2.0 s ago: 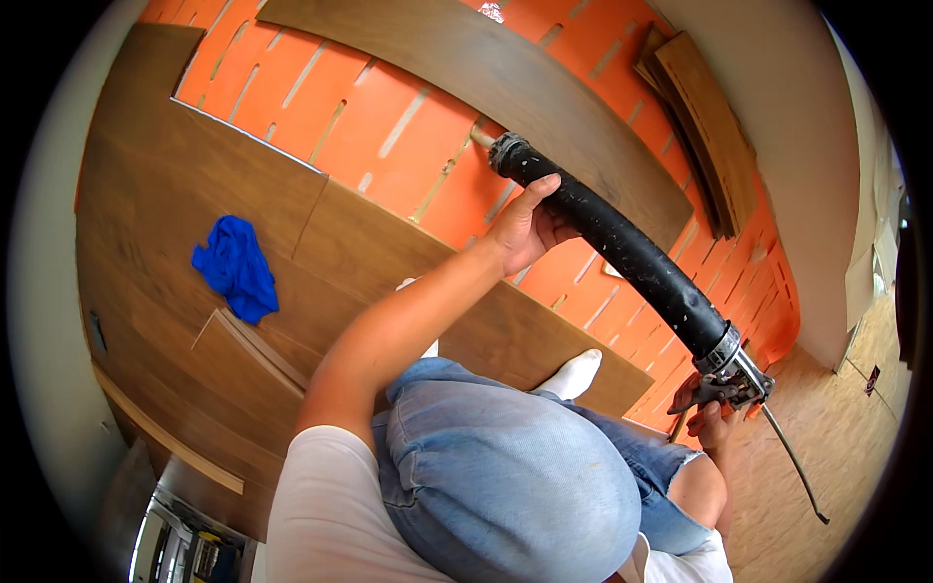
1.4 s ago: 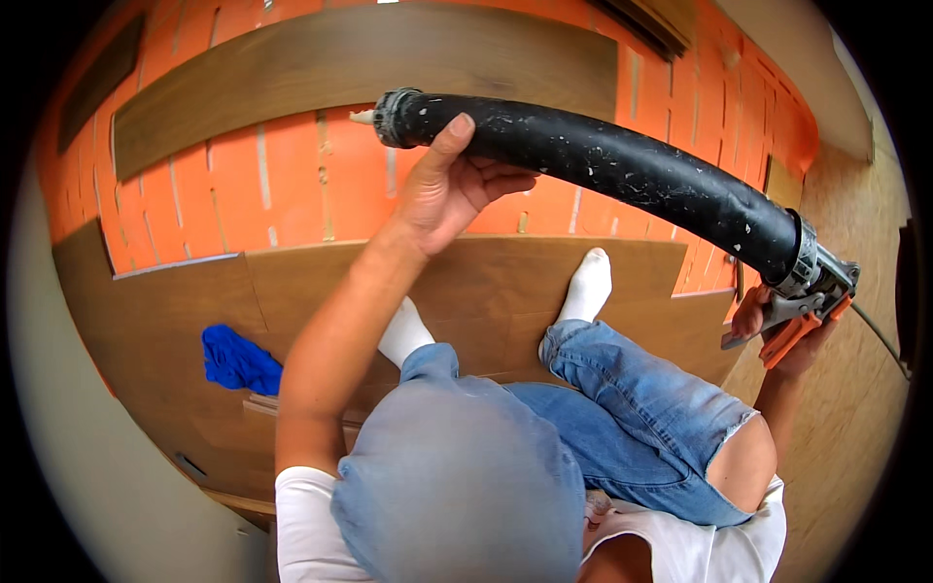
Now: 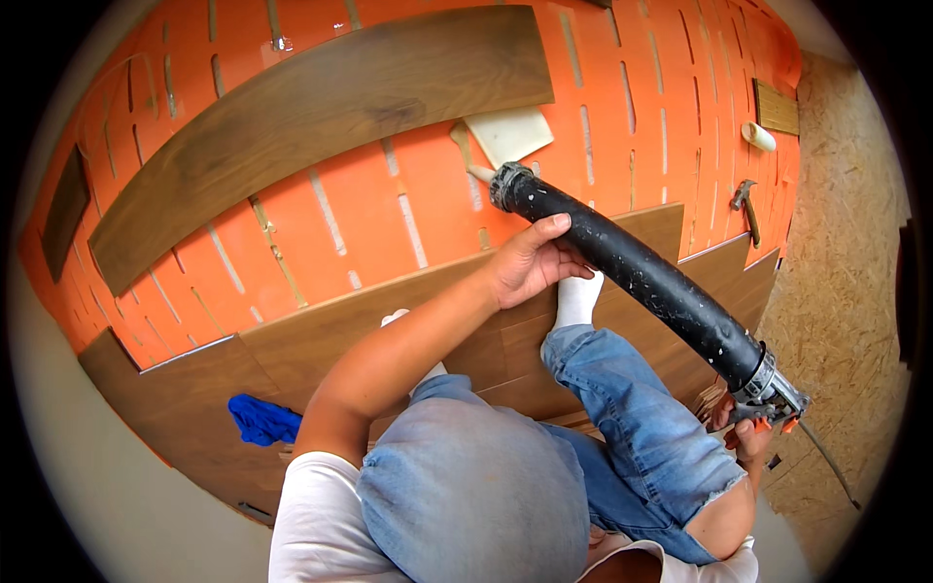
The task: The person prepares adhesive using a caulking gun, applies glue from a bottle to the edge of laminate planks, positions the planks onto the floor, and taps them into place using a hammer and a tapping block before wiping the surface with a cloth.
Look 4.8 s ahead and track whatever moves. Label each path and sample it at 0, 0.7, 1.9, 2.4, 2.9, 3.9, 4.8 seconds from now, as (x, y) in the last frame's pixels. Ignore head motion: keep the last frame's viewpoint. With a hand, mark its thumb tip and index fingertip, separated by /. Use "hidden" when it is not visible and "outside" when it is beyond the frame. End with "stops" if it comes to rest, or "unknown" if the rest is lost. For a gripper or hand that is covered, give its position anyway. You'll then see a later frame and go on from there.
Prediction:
black caulking gun: (659, 286) (655, 295) (601, 226) outside outside outside outside
long brown laminate plank: (313, 105) (313, 105) (313, 105) (313, 105) (313, 105) (287, 108) (272, 203)
left hand: (563, 216)/(591, 225) (559, 234)/(593, 243) (485, 224)/(515, 201) outside outside (205, 216)/(220, 208) (228, 302)/(241, 299)
right hand: (753, 421)/(729, 399) (815, 422)/(758, 395) (718, 251)/(713, 246) outside outside (594, 23)/(577, 37) (524, 156)/(521, 148)

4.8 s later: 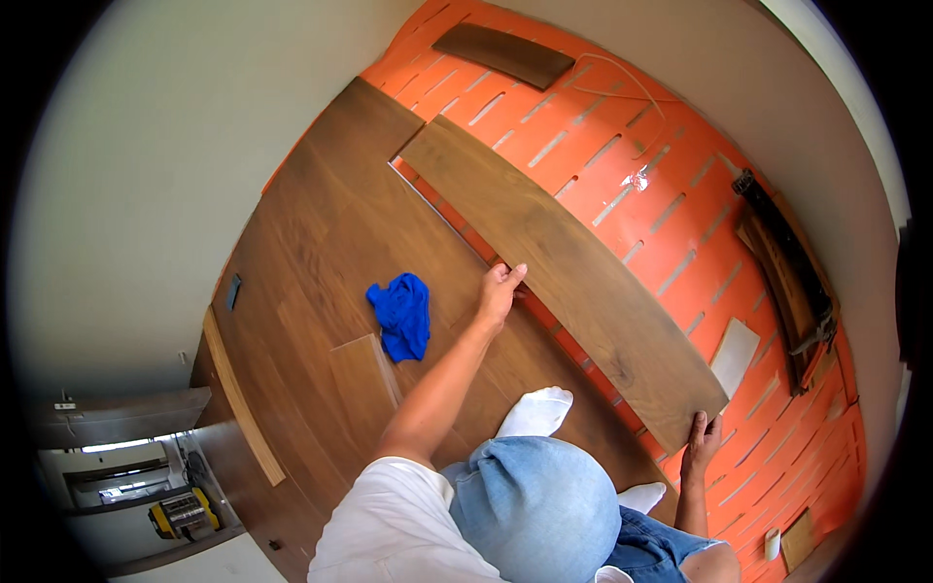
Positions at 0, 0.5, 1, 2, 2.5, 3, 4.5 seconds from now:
long brown laminate plank: (571, 270) (557, 266) (561, 280) (626, 254) (603, 256) (638, 259) (638, 259)
white glue bottle: (773, 544) (773, 544) (773, 544) (773, 544) (773, 544) (765, 550) (527, 257)
left hand: (524, 262)/(524, 273) (508, 262)/(509, 271) (502, 259)/(500, 271) (532, 207)/(525, 221) (519, 228)/(507, 238) (472, 259)/(458, 271) (468, 451)/(466, 430)
right hand: (703, 412)/(701, 409) (691, 406)/(687, 407) (693, 403)/(691, 409) (722, 331)/(722, 339) (768, 521)/(770, 521) (763, 548)/(773, 549) (535, 250)/(547, 231)

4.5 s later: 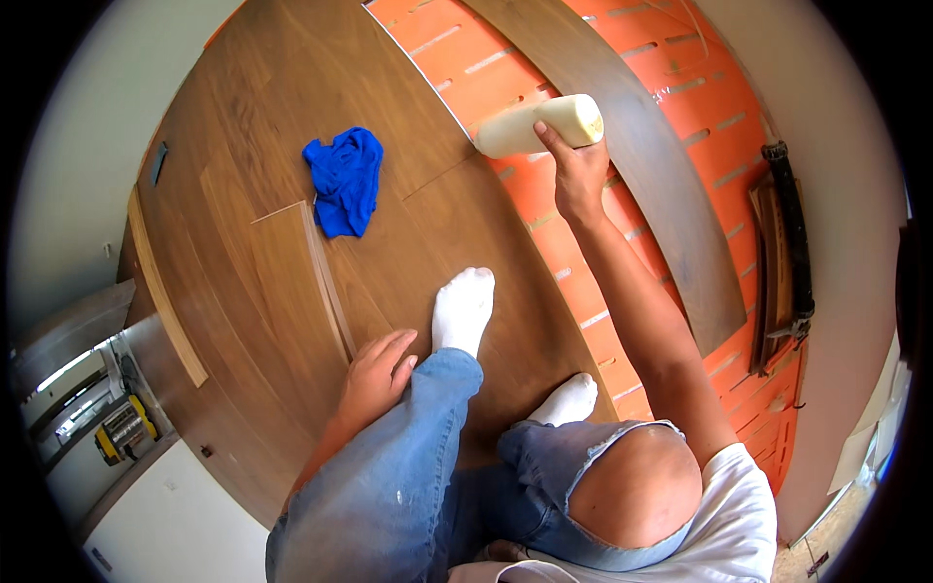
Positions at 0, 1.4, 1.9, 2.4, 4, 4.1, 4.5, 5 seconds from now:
long brown laminate plank: (641, 146) (641, 146) (641, 146) (641, 146) (641, 146) (641, 146) (641, 146) (621, 156)
white glue bottle: (539, 127) (670, 476) (715, 444) (742, 425) stops
left hand: (413, 360)/(411, 333) (495, 296)/(502, 283) (493, 291)/(498, 277) (535, 195)/(528, 186) (583, 193)/(579, 183) (581, 193)/(577, 183) (583, 198)/(578, 188) (593, 141)/(583, 143)
right hand: (540, 124)/(557, 107) (678, 477)/(682, 474) (705, 455)/(724, 445) (718, 375)/(718, 368) (720, 346)/(722, 330) (721, 347)/(723, 333) (719, 363)/(724, 355) (737, 352)/(721, 346)

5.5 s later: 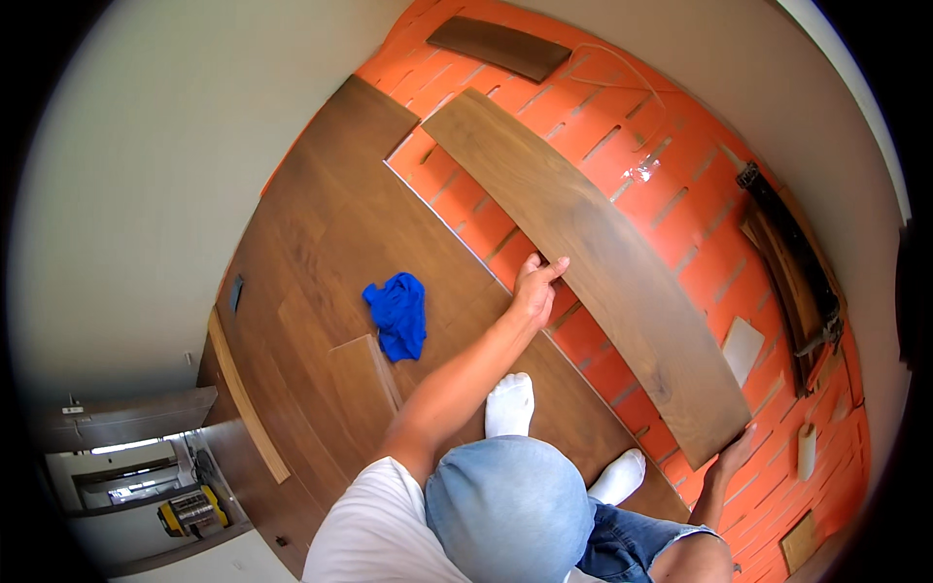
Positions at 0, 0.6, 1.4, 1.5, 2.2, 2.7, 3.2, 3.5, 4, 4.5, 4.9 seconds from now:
long brown laminate plank: (605, 259) (550, 256) (540, 259) (541, 259) (533, 261) (537, 287) (539, 291) (538, 272) stops
claw hammer: (731, 571) (731, 571) (731, 571) (731, 571) (731, 571) (731, 571) (731, 571) (731, 571) (716, 579) outside (719, 580)
left hand: (564, 257)/(560, 247) (506, 258)/(504, 251) (496, 260)/(496, 253) (496, 259)/(495, 253) (487, 262)/(472, 268) (500, 296)/(499, 267) (486, 290)/(490, 265) (491, 283)/(494, 259) (476, 278)/(478, 255) (485, 309)/(482, 276) (491, 310)/(493, 279)
right hand: (752, 423)/(735, 414) (690, 436)/(686, 415) (688, 429)/(683, 411) (689, 428)/(683, 412) (662, 415)/(675, 416) (647, 409)/(664, 420) (644, 413)/(658, 421) (689, 458)/(686, 467) (708, 577)/(704, 580) (712, 582)/outside (719, 574)/(732, 570)

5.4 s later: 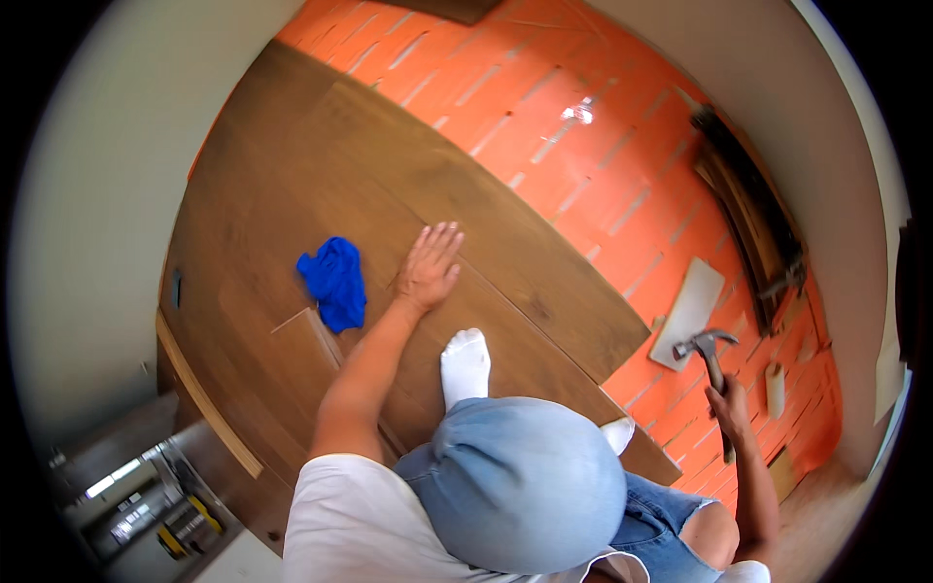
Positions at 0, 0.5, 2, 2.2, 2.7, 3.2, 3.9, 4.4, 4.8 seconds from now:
claw hammer: (716, 376) (541, 161) (564, 180) (647, 215) (688, 288) (684, 285) (691, 388) (639, 417) (628, 412)
blue cloth: (334, 281) (334, 281) (334, 281) (332, 280) (349, 214) (436, 278) (356, 238) stops
left hand: (452, 265)/(456, 234) (455, 262)/(460, 237) (443, 264)/(442, 238) (377, 264)/(352, 243) (377, 205)/(369, 183) (466, 290)/(471, 275) (401, 255)/(393, 226) (457, 275)/(472, 252) (457, 273)/(474, 250)
right hand: (708, 386)/(714, 388) (561, 171)/(570, 166) (586, 198)/(592, 186) (654, 236)/(659, 218) (684, 309)/(688, 291) (679, 307)/(681, 289) (675, 402)/(675, 405) (621, 429)/(624, 430) (609, 424)/(615, 424)

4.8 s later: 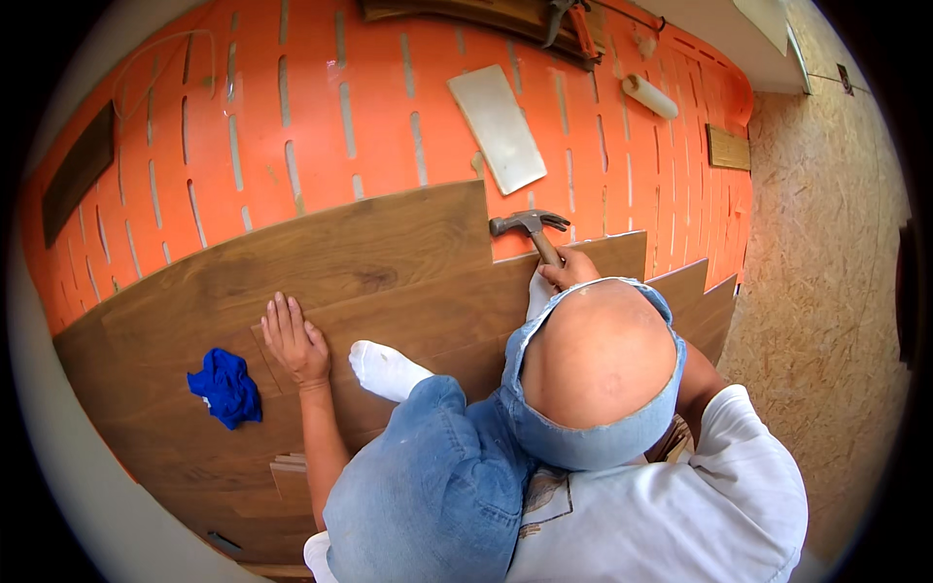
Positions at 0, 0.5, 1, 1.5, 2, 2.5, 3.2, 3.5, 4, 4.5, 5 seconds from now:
claw hammer: (545, 246) (544, 242) (612, 167) hidden hidden hidden (625, 194) stops
blue cloth: (226, 388) (226, 388) (226, 388) (227, 400) (231, 382) (180, 413) (187, 426) (177, 418) hidden hidden hidden
left hand: (303, 322)/(290, 295) (302, 330)/(289, 304) (317, 322)/(299, 305) (259, 363)/(228, 371) (233, 344)/(233, 340) (198, 389)/(177, 386) (191, 406)/(170, 390) (188, 414)/(170, 405) (185, 358)/(179, 357) (206, 318)/(199, 309) (181, 321)/(176, 304)
right hand: (542, 269)/(548, 261) (547, 267)/(551, 254) (553, 224)/(552, 208) (524, 175)/(518, 159) (470, 133)/(461, 120) (308, 227)/(305, 225) (367, 249)/(377, 248) (399, 277)/(409, 280) (426, 320)/(431, 326) (408, 325)/(416, 329) (393, 331)/(399, 330)

